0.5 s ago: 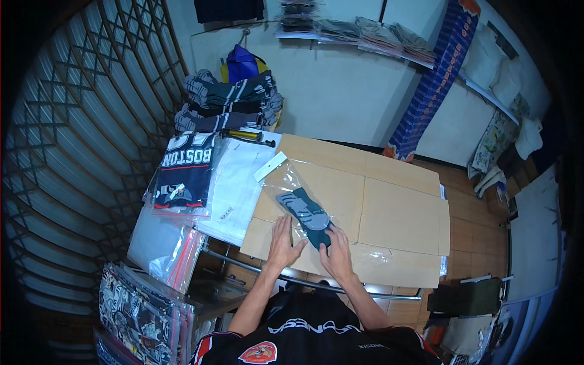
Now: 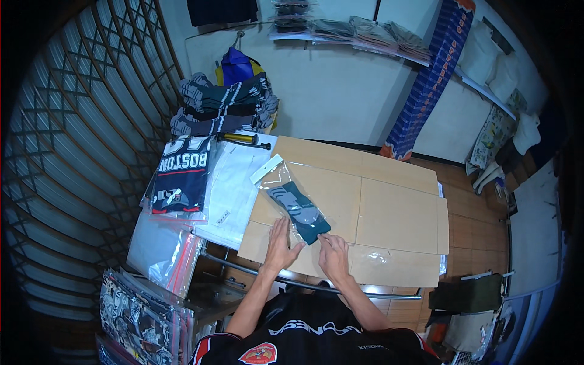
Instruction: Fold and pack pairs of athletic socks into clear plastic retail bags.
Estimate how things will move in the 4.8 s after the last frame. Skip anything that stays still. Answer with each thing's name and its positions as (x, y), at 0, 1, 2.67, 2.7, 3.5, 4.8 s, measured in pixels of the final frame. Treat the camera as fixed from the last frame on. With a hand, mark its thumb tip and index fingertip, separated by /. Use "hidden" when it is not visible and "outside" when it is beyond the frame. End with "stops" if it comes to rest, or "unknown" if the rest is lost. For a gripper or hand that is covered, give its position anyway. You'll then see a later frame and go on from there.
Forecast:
green and gray pair of athletic socks: (299, 211) (293, 201) stops
left hand: (302, 245)/(285, 218) (297, 233)/(283, 222) (281, 241)/(281, 238) (281, 241)/(281, 238) (280, 234)/(277, 236) (283, 238)/(288, 228)
right hand: (324, 248)/(320, 237) (329, 213)/(332, 207) (323, 242)/(315, 235) (322, 243)/(315, 236) (311, 225)/(313, 223) (314, 226)/(309, 222)

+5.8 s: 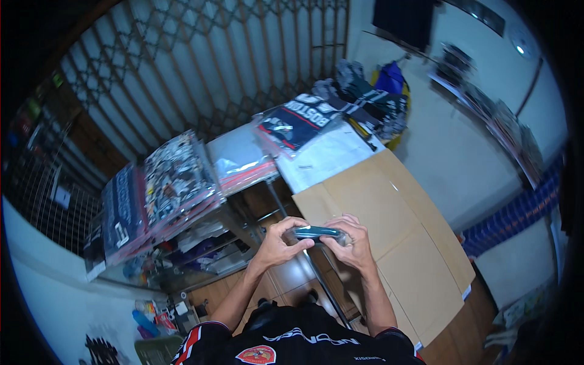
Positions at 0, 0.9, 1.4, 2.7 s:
green and gray pair of athletic socks: (316, 234) (155, 314) (123, 294) (123, 237)
clear plastic bag with white header: (317, 235) (157, 317) (125, 298) (125, 241)
left hand: (308, 240)/(307, 230) (133, 298)/(140, 299) (101, 276)/(108, 278) (124, 243)/(115, 233)
right hand: (323, 240)/(325, 230) (140, 291)/(147, 294) (110, 268)/(113, 270) (117, 219)/(118, 215)

